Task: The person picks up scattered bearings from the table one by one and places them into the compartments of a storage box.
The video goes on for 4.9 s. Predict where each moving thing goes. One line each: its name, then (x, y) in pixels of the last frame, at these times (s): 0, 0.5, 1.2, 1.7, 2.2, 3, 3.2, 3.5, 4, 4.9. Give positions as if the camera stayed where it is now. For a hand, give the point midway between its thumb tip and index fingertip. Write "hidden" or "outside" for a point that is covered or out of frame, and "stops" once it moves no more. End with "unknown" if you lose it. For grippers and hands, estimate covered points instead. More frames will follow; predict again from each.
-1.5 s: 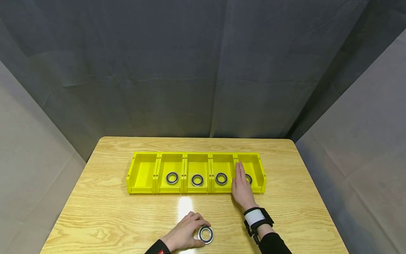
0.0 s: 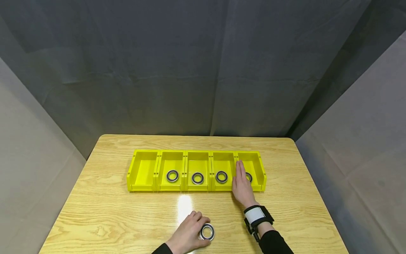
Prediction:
metal ball bearing with black seal: (207, 232) (207, 232) (205, 230) (197, 218) (183, 201) (156, 178) (149, 174) stops
left hand: (212, 231) (215, 234) (211, 230) (203, 218) (189, 200) (162, 176) (156, 172) stops

